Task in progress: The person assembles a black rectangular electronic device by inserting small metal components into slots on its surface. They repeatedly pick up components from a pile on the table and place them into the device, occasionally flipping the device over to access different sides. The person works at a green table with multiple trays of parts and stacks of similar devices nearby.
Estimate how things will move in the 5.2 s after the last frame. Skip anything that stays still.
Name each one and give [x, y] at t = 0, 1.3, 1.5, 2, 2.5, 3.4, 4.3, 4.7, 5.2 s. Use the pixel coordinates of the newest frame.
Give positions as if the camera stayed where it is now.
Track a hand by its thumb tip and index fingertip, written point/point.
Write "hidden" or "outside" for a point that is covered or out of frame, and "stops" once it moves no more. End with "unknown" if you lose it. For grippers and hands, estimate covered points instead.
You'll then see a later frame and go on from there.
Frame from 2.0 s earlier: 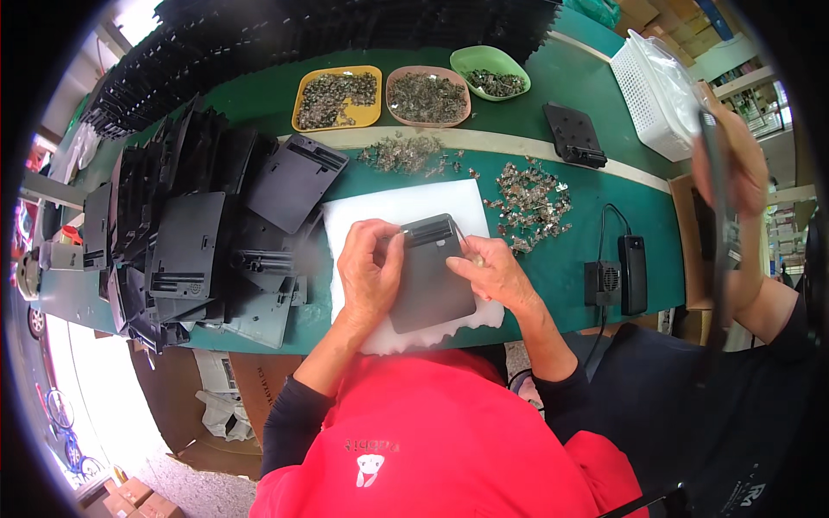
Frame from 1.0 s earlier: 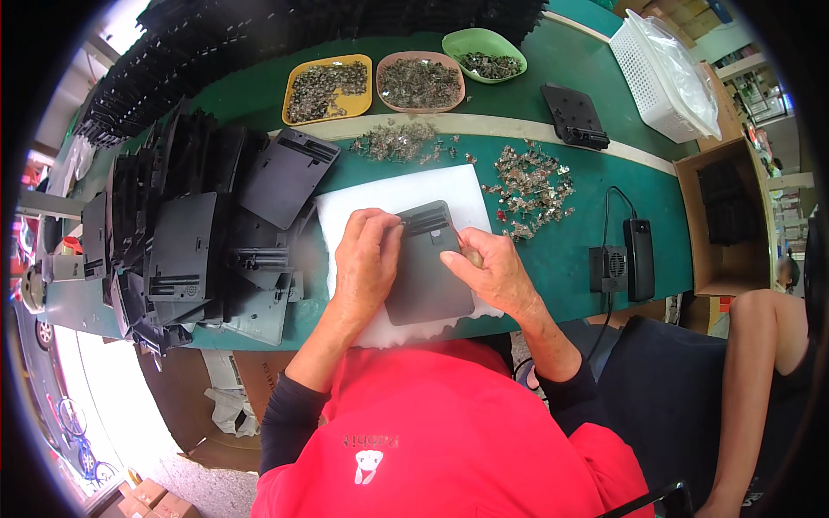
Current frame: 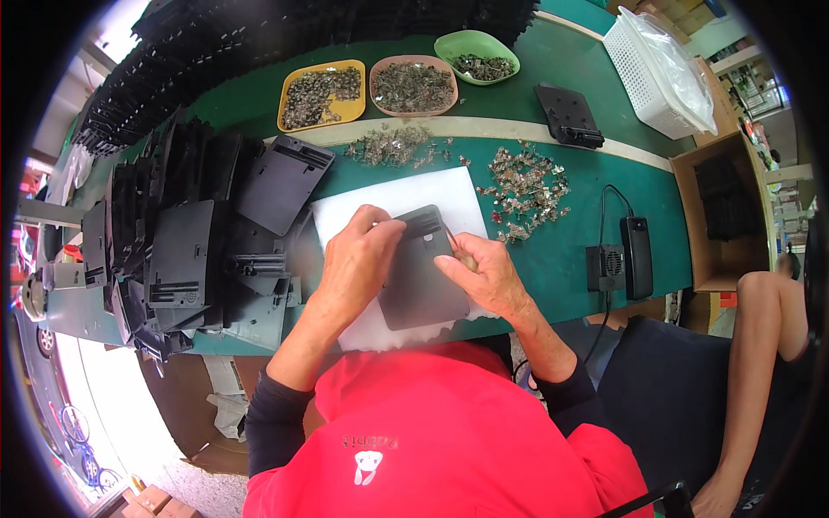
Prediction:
small screwdriver with yellow handle: [459, 250] [466, 247] [468, 247] [464, 256] [474, 250] [436, 234] [433, 230] [427, 227] [456, 215]
left hand: [391, 237]/[396, 229] [394, 231]/[393, 219] [399, 234]/[397, 220] [389, 233]/[390, 224] [399, 227]/[386, 215] [408, 232]/[409, 221] [409, 230]/[413, 223] [407, 230]/[409, 224] [395, 226]/[397, 211]
right hand: [439, 260]/[449, 258] [441, 263]/[435, 254] [441, 261]/[436, 253] [439, 266]/[441, 257] [445, 262]/[444, 259] [453, 245]/[435, 224] [459, 246]/[442, 224] [454, 245]/[449, 232] [461, 221]/[460, 218]

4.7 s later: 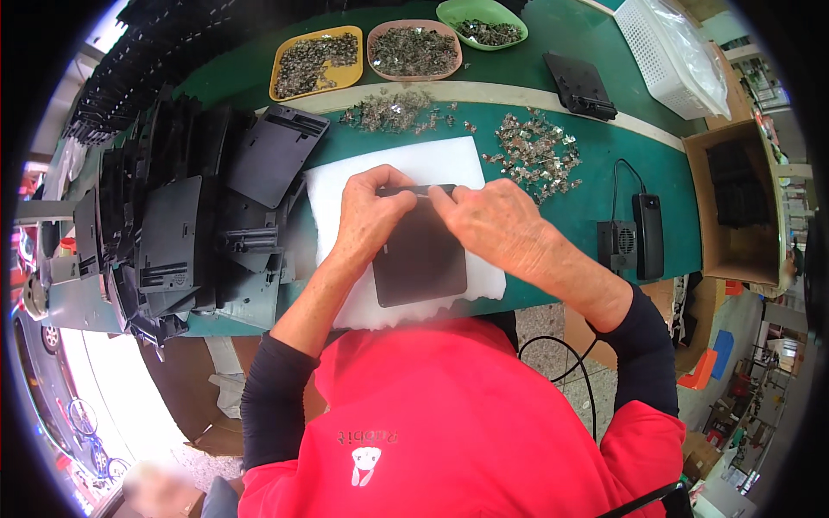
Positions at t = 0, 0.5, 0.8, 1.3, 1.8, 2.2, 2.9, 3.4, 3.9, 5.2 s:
black slotted plastic panel: [420, 247] [416, 236] [405, 239] [399, 246] [399, 245] [407, 245] [407, 245] [405, 247] [406, 246] [425, 250]
small screwdriver with yellow handle: [429, 197] [460, 184] [444, 197] [444, 200] [444, 202] [444, 204] [429, 201] [424, 202] hidden [467, 199]
left hand: [408, 200]/[410, 194] [395, 196]/[397, 180] [382, 192]/[388, 177] [390, 189]/[385, 182] [393, 188]/[386, 184] [408, 197]/[399, 192] [396, 194]/[401, 191] [398, 196]/[404, 193] [402, 198]/[401, 192] [390, 156]/[387, 157]
right hand: [459, 216]/[453, 202] [466, 191]/[464, 188] [476, 207]/[471, 202] [446, 207]/[445, 206] [441, 201]/[438, 195] [469, 206]/[464, 201] [463, 212]/[437, 197] [461, 220]/[439, 198] [444, 229]/[440, 218] [456, 212]/[463, 206]

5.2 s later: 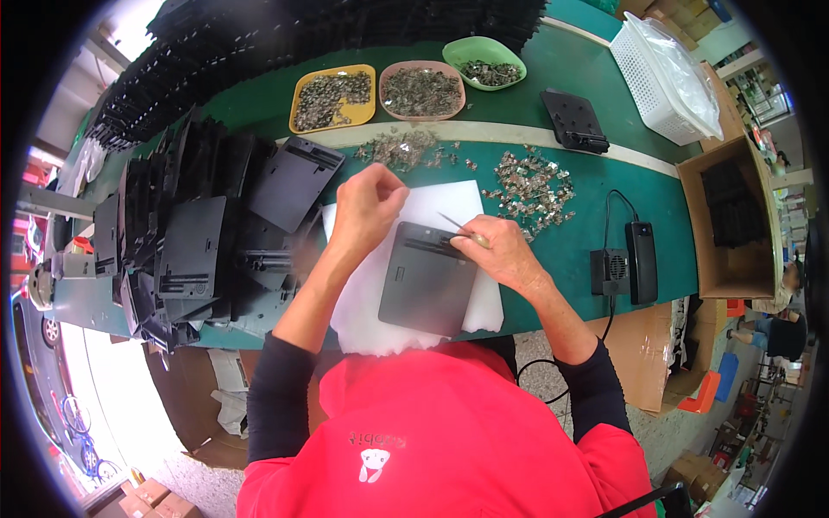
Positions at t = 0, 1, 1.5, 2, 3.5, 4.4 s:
black slotted plastic panel: [429, 278] [407, 278] [411, 281] stops
small screwdriver with yellow handle: [468, 232] [456, 245] [457, 251] [430, 250] [422, 246] [420, 243]
left hand: [399, 191]/[396, 191] [381, 232]/[381, 233] [381, 233]/[374, 238] [389, 227]/[380, 230] [397, 239]/[404, 228] [399, 239]/[408, 225]
right hand: [457, 243]/[464, 238] [448, 248]/[458, 248] [445, 251]/[462, 254] [438, 257]/[452, 257] [451, 268]/[430, 241] [453, 265]/[429, 240]

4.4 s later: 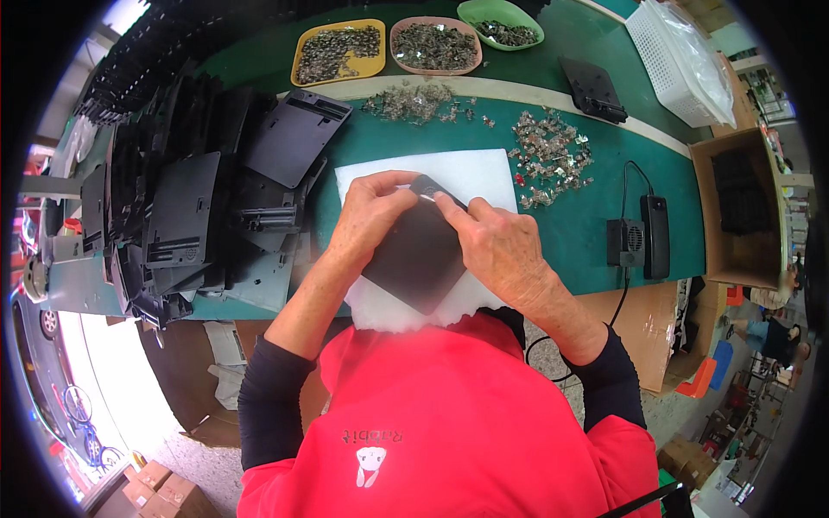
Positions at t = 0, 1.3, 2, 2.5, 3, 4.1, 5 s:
black slotted plastic panel: [417, 246] [408, 244] [406, 250] [411, 251] [412, 250] [409, 228] [413, 226]
small screwdriver with yellow handle: [434, 201] [423, 203] [426, 206] [424, 205] [425, 203] [504, 181] [469, 251]
left hand: [411, 196]/[420, 182] [403, 188]/[412, 181] [399, 198]/[408, 188] [404, 199]/[410, 188] [403, 198]/[415, 189] [394, 175]/[404, 160] [449, 264]/[451, 241]
right hand: [469, 225]/[444, 198] [444, 225]/[444, 219] [452, 233]/[437, 201] [452, 235]/[436, 200] [455, 235]/[437, 201] [503, 189]/[497, 186] [478, 259]/[489, 264]

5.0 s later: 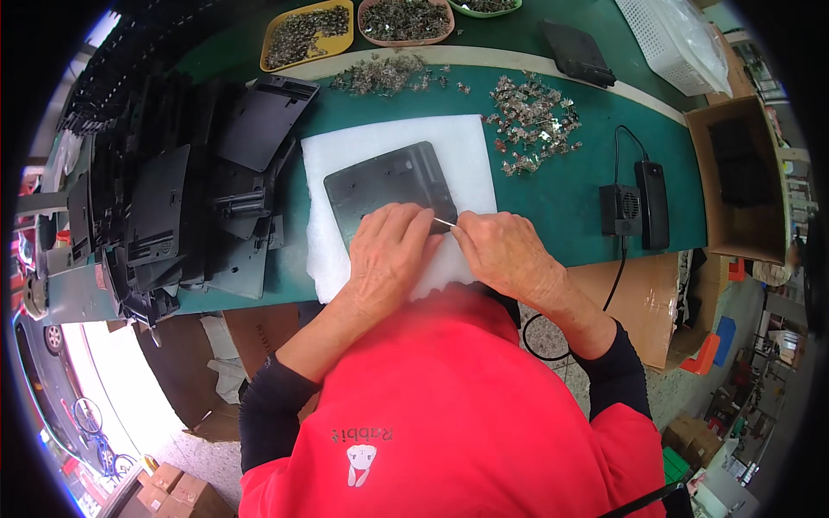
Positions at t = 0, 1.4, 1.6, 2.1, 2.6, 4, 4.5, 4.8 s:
small screwdriver with yellow handle: [451, 224] [473, 156] [452, 149] [399, 136] [446, 91] [445, 145] [460, 226] [452, 225]
left hand: [430, 238]/[429, 214] [438, 230]/[435, 209] [438, 229]/[433, 211] [438, 229]/[436, 215] [447, 231]/[442, 188] [437, 231]/[433, 218] [426, 233]/[426, 208] [427, 223]/[428, 212]
right hand: [460, 232]/[474, 237] [466, 133]/[455, 161] [450, 134]/[449, 173] [388, 145]/[401, 162] [436, 59]/[444, 105] [414, 148]/[431, 179] [468, 235]/[482, 240] [456, 236]/[475, 240]

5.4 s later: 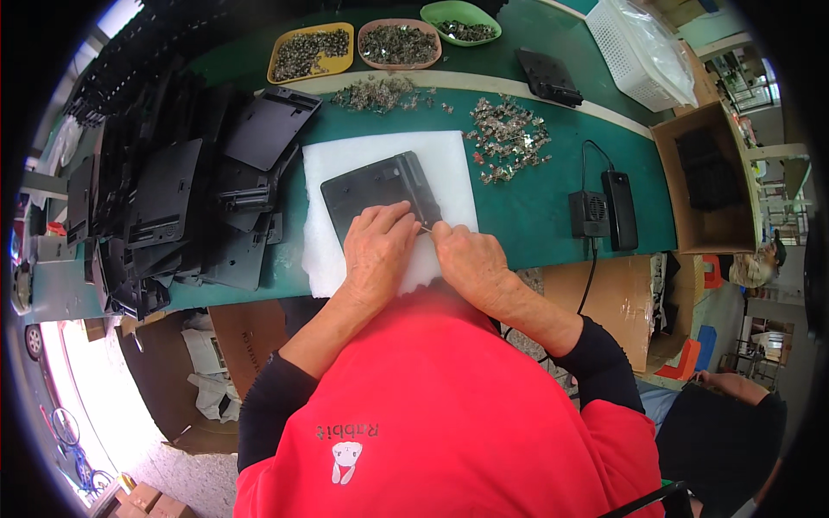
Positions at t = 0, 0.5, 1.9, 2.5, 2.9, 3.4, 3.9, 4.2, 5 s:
black slotted plastic panel: [378, 202] [381, 197] [550, 69] [552, 75] [554, 81] [552, 68] stops
small screwdriver with yellow handle: [429, 231] [439, 214] [586, 79] [581, 84] [586, 87] [433, 88] [487, 83] [480, 94] [477, 103]
black slotted plastic panel: [272, 127] [272, 127] [272, 127] [272, 127] [272, 127] [272, 127] [308, 112] [393, 188] [409, 207]
left hand: [413, 226]/[412, 216] [401, 243]/[402, 221] [524, 84]/[516, 82] [538, 75]/[536, 69] [547, 96]/[533, 84] [392, 85]/[377, 75] [343, 109]/[299, 70] [431, 174]/[380, 146] [408, 187]/[400, 161]
right hand: [444, 242]/[447, 241] [440, 224]/[450, 220] [570, 64]/[564, 70] [567, 82]/[567, 92] [571, 83]/[572, 98] [444, 82]/[442, 89] [498, 99]/[494, 100] [489, 108]/[489, 108] [458, 123]/[458, 125]

